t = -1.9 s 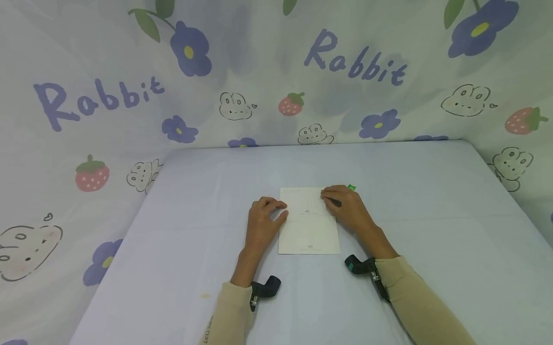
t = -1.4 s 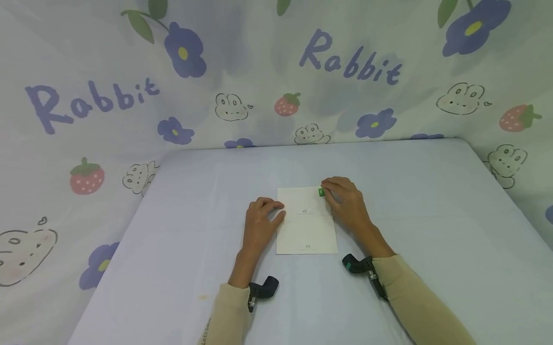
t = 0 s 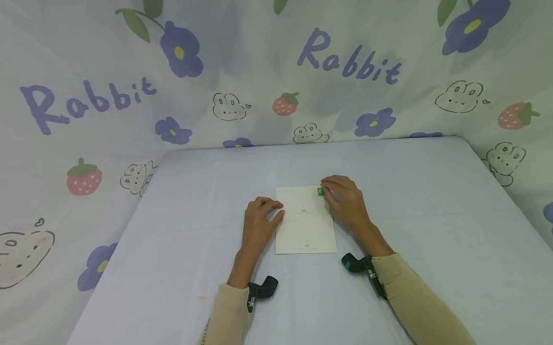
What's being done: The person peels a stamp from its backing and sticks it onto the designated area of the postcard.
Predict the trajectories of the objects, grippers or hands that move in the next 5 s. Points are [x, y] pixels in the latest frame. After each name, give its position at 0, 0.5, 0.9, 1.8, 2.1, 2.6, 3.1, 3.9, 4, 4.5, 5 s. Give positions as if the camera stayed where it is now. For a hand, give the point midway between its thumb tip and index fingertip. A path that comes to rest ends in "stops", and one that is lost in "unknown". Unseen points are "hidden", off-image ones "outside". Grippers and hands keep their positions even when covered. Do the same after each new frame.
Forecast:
right hand: [314, 188] [313, 191] [312, 193] [311, 196] [313, 195] [315, 194] [320, 190] [327, 189] [328, 188] [332, 188] [338, 188]

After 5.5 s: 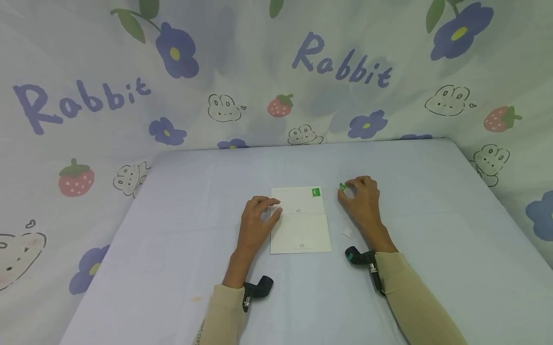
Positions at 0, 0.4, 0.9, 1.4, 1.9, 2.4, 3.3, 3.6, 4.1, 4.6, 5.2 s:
green postage stamp: [342, 186] [342, 186] [343, 187] [343, 189] [342, 193] [343, 198] [345, 208] [345, 211] [345, 216] [344, 220] [341, 223]
left hand: [271, 209] [271, 208] [272, 209] [272, 209] [272, 210] [272, 211] [275, 217] [274, 218] [275, 220] [277, 223] [281, 227]
right hand: [335, 189] [335, 190] [337, 189] [335, 191] [335, 195] [335, 202] [337, 211] [336, 214] [337, 220] [336, 225] [334, 227]

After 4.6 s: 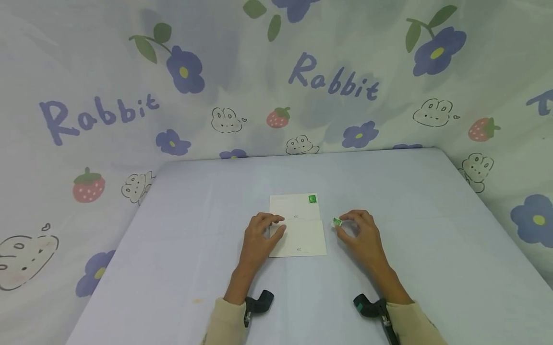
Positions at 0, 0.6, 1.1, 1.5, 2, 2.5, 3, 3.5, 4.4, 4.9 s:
green postage stamp: [337, 222] [334, 225] [331, 228] [330, 229] [326, 232] [325, 234] [320, 241] [316, 246] [309, 240] [311, 238]
left hand: [274, 226] [278, 229] [279, 231] [282, 234] [285, 235] [288, 238] [295, 243] [301, 249] [296, 244] [299, 243]
right hand: [331, 227] [328, 229] [325, 233] [324, 234] [320, 238] [318, 240] [314, 247] [310, 252] [310, 248] [303, 252]

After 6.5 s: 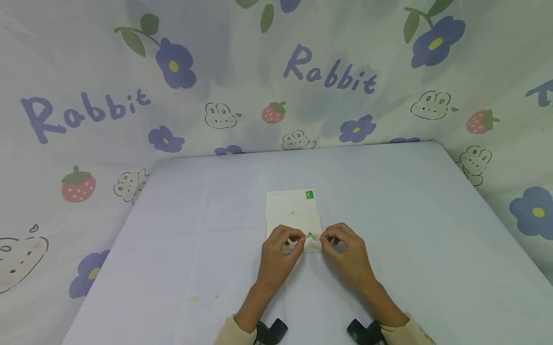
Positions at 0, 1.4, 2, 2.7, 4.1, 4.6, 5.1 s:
small white stamp backing paper: [317, 240] [339, 230] [341, 234] hidden hidden hidden hidden
left hand: [296, 240] [295, 240] [295, 240] [297, 241] [298, 243] [289, 238] [281, 236]
right hand: [313, 241] [337, 232] [340, 233] [322, 234] [315, 241] stops

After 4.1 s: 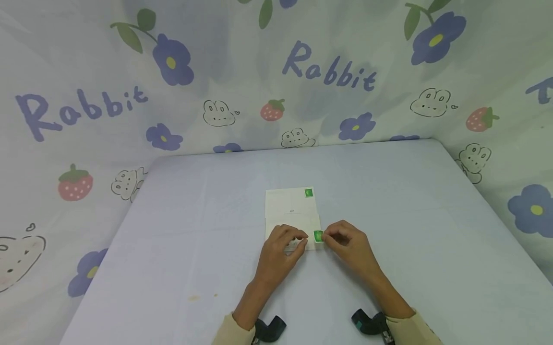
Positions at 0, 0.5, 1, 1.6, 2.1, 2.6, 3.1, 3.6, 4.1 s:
green postage stamp: [318, 236] [319, 234] [319, 233] [319, 231] [319, 230] [319, 229] [318, 228] [318, 224] [317, 221]
left hand: [297, 242] [288, 236] [280, 234] [274, 234] [271, 235] [264, 236] [261, 237] [262, 240] [262, 242]
right hand: [314, 240] [315, 238] [315, 236] [315, 234] [315, 233] [315, 232] [315, 232] [314, 228] [313, 224]

